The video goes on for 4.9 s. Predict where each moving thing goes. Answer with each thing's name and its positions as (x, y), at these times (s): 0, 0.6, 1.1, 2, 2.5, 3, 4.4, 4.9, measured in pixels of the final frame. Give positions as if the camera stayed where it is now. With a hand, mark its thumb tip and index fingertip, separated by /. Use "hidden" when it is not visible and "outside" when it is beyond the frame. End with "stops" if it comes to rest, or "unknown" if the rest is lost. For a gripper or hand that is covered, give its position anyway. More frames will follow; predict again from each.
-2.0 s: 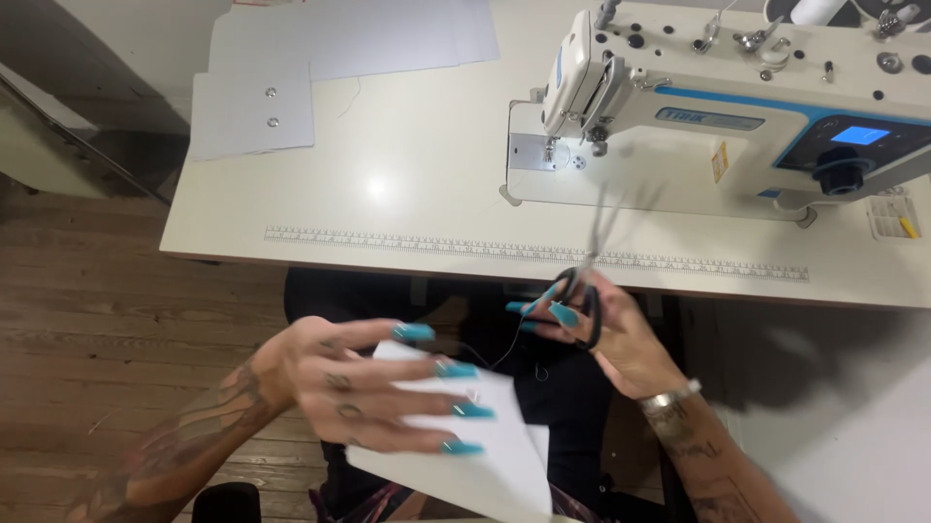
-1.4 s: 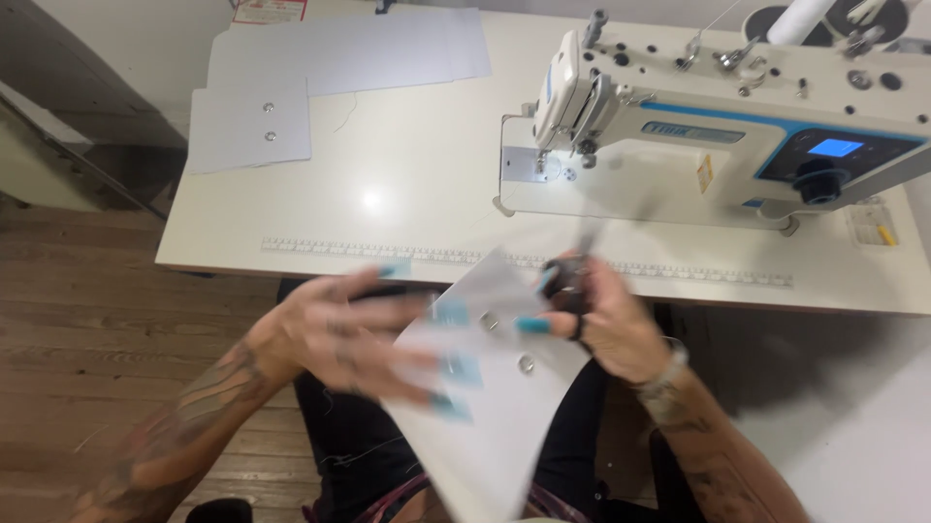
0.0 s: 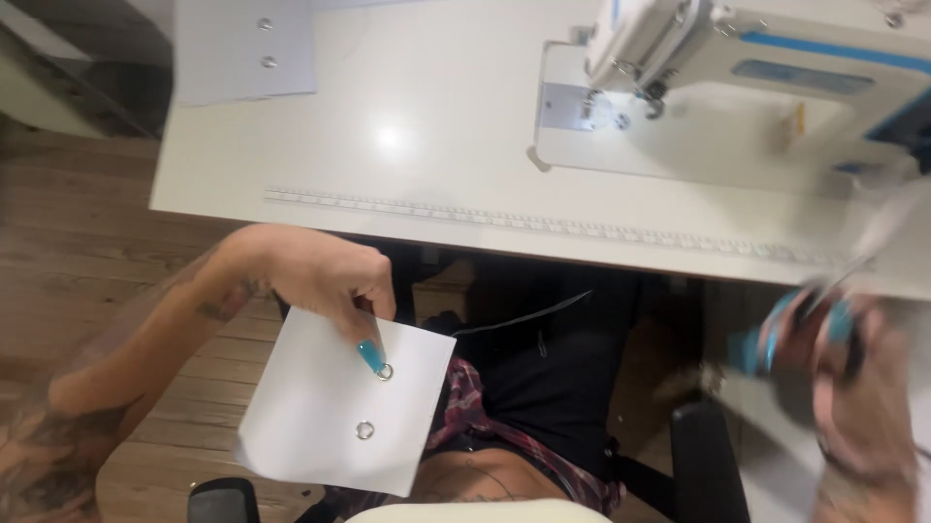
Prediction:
black-handled scissors: (826, 291) (507, 384) (526, 338) (679, 256) (583, 376) (583, 364) (545, 350) (673, 246)
white fabric strip with two metal snaps: (346, 402) (344, 398) (344, 401) (435, 388) (410, 414) (401, 420) (399, 401) (402, 386)
left hand: (377, 369)/(359, 358) (383, 357)/(380, 360) (375, 363)/(381, 367) (426, 336)/(431, 340) (414, 356)/(416, 350) (406, 356)/(409, 352) (427, 359)/(374, 334) (412, 334)/(434, 325)
right hand: (834, 293)/(780, 345) (559, 397)/(517, 435) (555, 376)/(525, 376) (597, 267)/(648, 259) (620, 439)/(577, 392) (622, 429)/(582, 387) (609, 349)/(554, 408) (659, 271)/(607, 256)

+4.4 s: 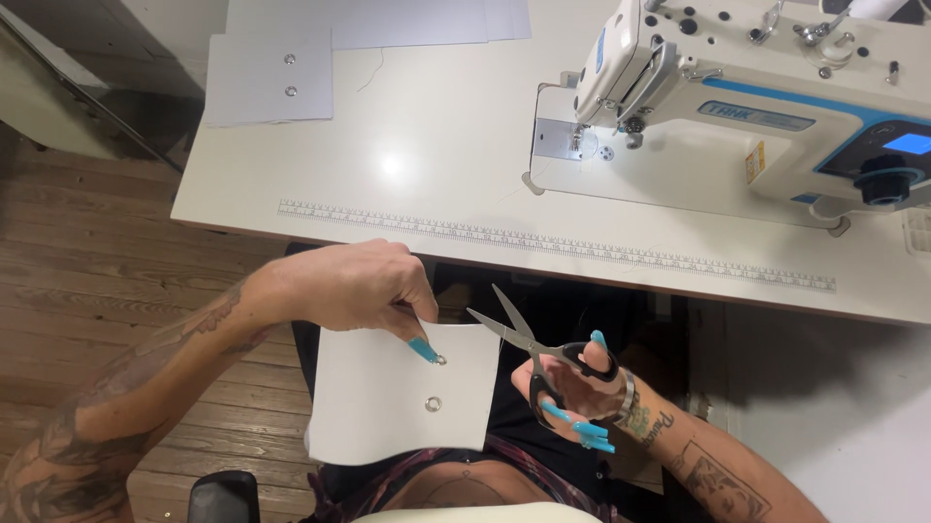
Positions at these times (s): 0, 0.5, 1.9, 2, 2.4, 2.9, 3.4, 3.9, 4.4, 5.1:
black-handled scissors: (537, 350) (649, 252) (803, 284) (814, 285) (784, 257) stops
white fabric strip with two metal snaps: (403, 389) (405, 379) (389, 351) (387, 355) (379, 411) (329, 409) (313, 393) (335, 401) (356, 395) (439, 340)
left hand: (429, 352)/(383, 326) (415, 330)/(435, 324) (405, 307)/(341, 298) (401, 312)/(336, 283) (402, 379)/(336, 334) (336, 378)/(271, 353) (307, 372)/(247, 358) (344, 384)/(278, 355) (358, 390)/(295, 354) (428, 289)/(423, 292)
right hand: (595, 348)/(545, 406) (637, 274)/(592, 264) (795, 310)/(834, 291) (799, 319)/(846, 282) (618, 267)/(624, 216) (590, 179)/(604, 154) (442, 227)/(488, 168) (523, 173)/(536, 169) (481, 202)/(536, 163) (514, 298)/(513, 293)

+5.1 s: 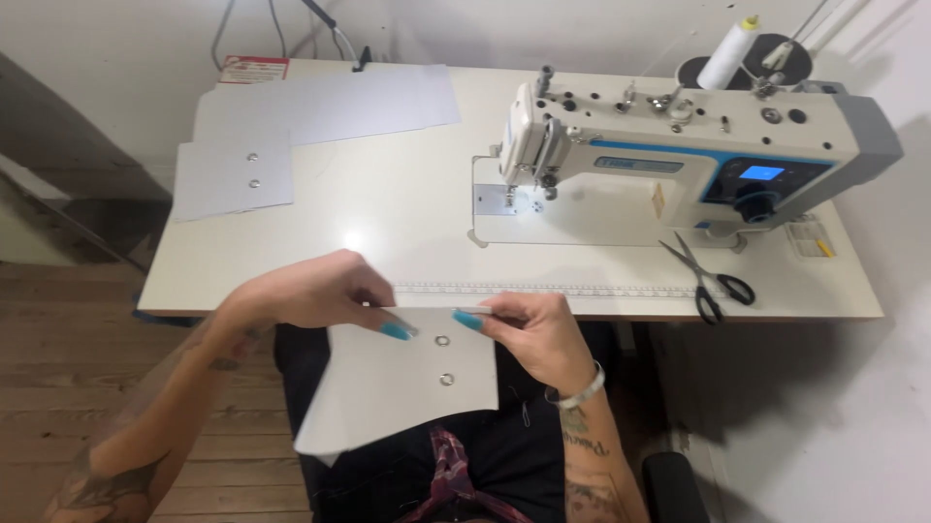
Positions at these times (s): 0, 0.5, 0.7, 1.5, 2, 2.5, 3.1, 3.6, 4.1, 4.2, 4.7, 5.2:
white fabric strip with two metal snaps: (404, 370) (445, 213) (472, 210) (471, 193) (471, 186) (480, 175) (476, 174) (476, 176) stops
left hand: (390, 326)/(387, 330) (477, 160)/(498, 117) (474, 220)/(487, 189) (489, 208)/(496, 173) (482, 203)/(491, 168) (491, 198)/(506, 174) (483, 201)/(497, 183) (480, 203)/(496, 183) (479, 212)/(497, 187) stops
right hand: (465, 323)/(464, 319) (516, 283)/(516, 304) (522, 295)/(520, 307) (524, 280)/(512, 294) (516, 268)/(512, 278) (529, 251)/(525, 263) (521, 256)/(543, 251) (522, 258)/(540, 254) (524, 262)/(541, 256) (524, 261)/(541, 255) (520, 259)/(539, 253) (530, 276)/(547, 266)

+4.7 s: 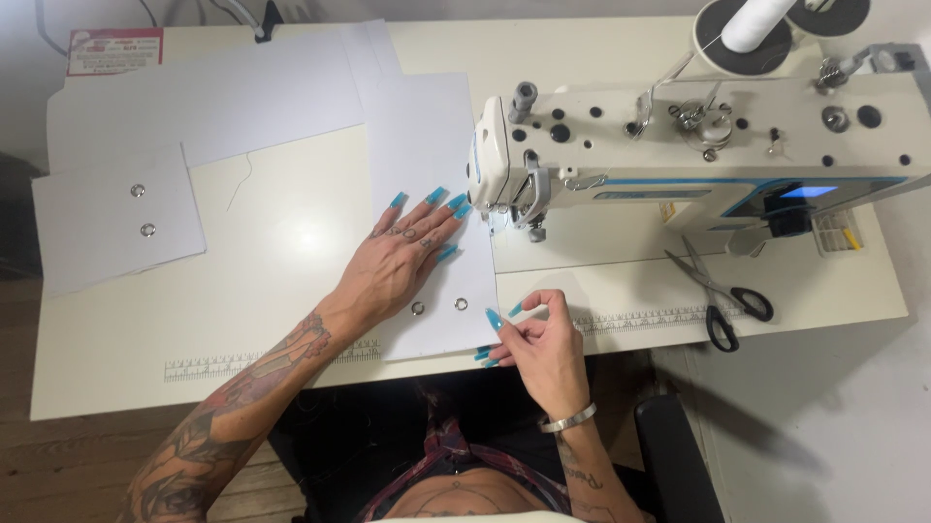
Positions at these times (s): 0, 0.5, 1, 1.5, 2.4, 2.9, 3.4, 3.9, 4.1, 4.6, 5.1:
white fabric strip with two metal snaps: (428, 216) (428, 223) (422, 244) (419, 289) (426, 266) (424, 249) (427, 215) (436, 183) (433, 158) (426, 137) (418, 113)
left hand: (439, 253)/(462, 218) (444, 262)/(459, 220) (479, 322)/(467, 267) (463, 332)/(465, 289) (463, 320)/(464, 276) (465, 302)/(463, 260) (466, 267)/(460, 225) (464, 243)/(461, 200) (460, 228)/(458, 191) (465, 207)/(457, 170) (457, 181)/(452, 145)
right hand: (498, 324)/(521, 309) (512, 341)/(531, 322) (487, 465)/(506, 434) (443, 448)/(483, 382) (449, 428)/(487, 368) (456, 388)/(489, 340) (454, 358)/(484, 316) (453, 326)/(489, 281) (454, 314)/(488, 274) (452, 296)/(487, 258) (443, 351)/(473, 294)

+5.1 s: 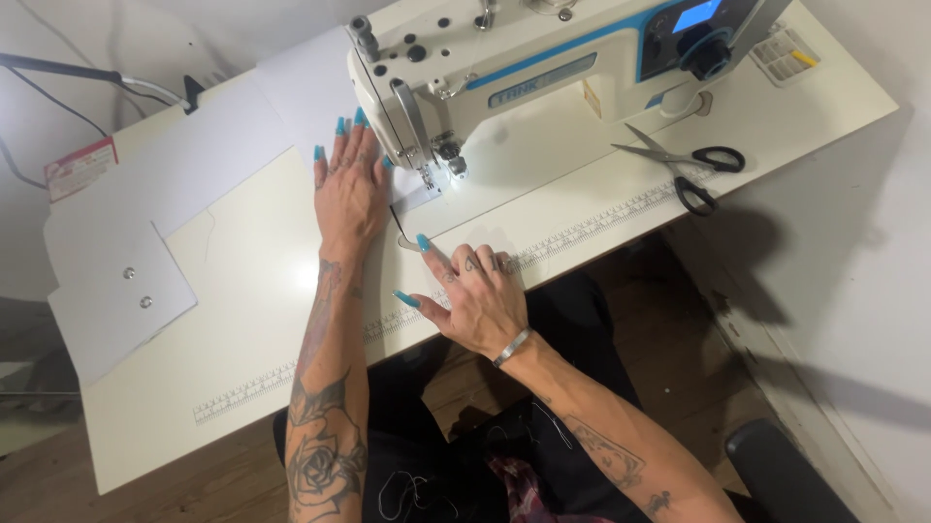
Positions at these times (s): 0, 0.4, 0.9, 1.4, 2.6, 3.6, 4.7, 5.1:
black-handled scissors: (671, 160) (671, 160) (671, 160) (671, 160) (665, 171) (702, 177) (704, 166) (642, 227)
white fabric strip with two metal snaps: (323, 109) (315, 113) (299, 126) (293, 141) (275, 328) (267, 401) (264, 402) (274, 411)
left hand: (382, 156)/(369, 128) (375, 160)/(372, 129) (372, 170)/(362, 133) (374, 216)/(361, 170) (356, 369)/(367, 327) (352, 395)/(347, 357) (342, 390)/(338, 352) (346, 398)/(345, 363)
right hand: (408, 303)/(423, 245) (408, 307)/(415, 248) (420, 294)/(416, 246) (451, 280)/(431, 260) (686, 202)/(682, 160) (716, 193)/(715, 166) (734, 183)/(729, 155) (654, 237)/(631, 228)

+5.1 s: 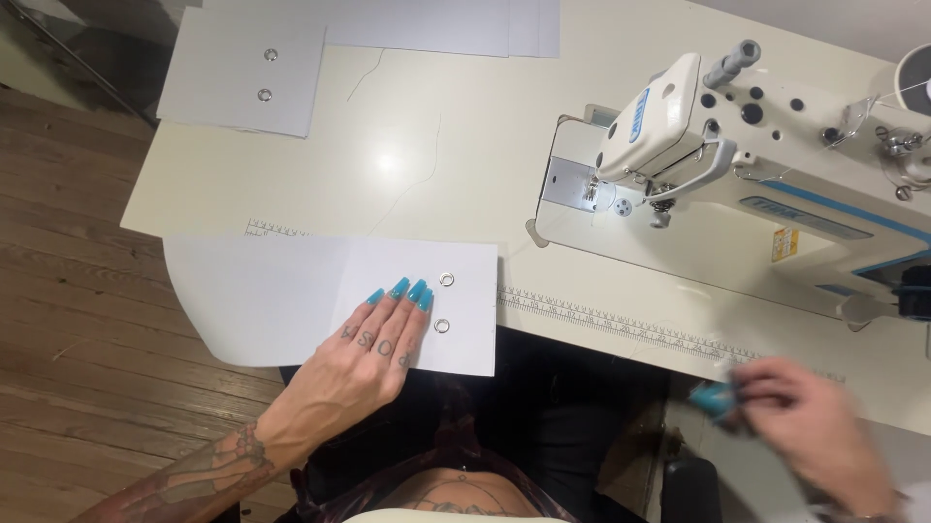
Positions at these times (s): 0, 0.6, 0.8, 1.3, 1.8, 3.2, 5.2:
black-handled scissors: (727, 381) (504, 280) (502, 275) (531, 311) (428, 398) (469, 351) (408, 219)
white fabric strip with two metal snaps: (337, 302) (349, 305) (350, 304) (335, 265) (238, 286) (222, 293) hidden
left hand: (401, 338)/(424, 310) (407, 340)/(425, 308) (408, 340)/(424, 306) (290, 312)/(286, 273) (176, 277)/(204, 250) (160, 285)/(180, 254) unknown
right hand: (744, 408)/(726, 380) (502, 290)/(511, 328) (497, 287)/(506, 322) (532, 333)/(520, 352) (423, 471)/(436, 397) (472, 370)/(491, 332) (436, 186)/(450, 183)

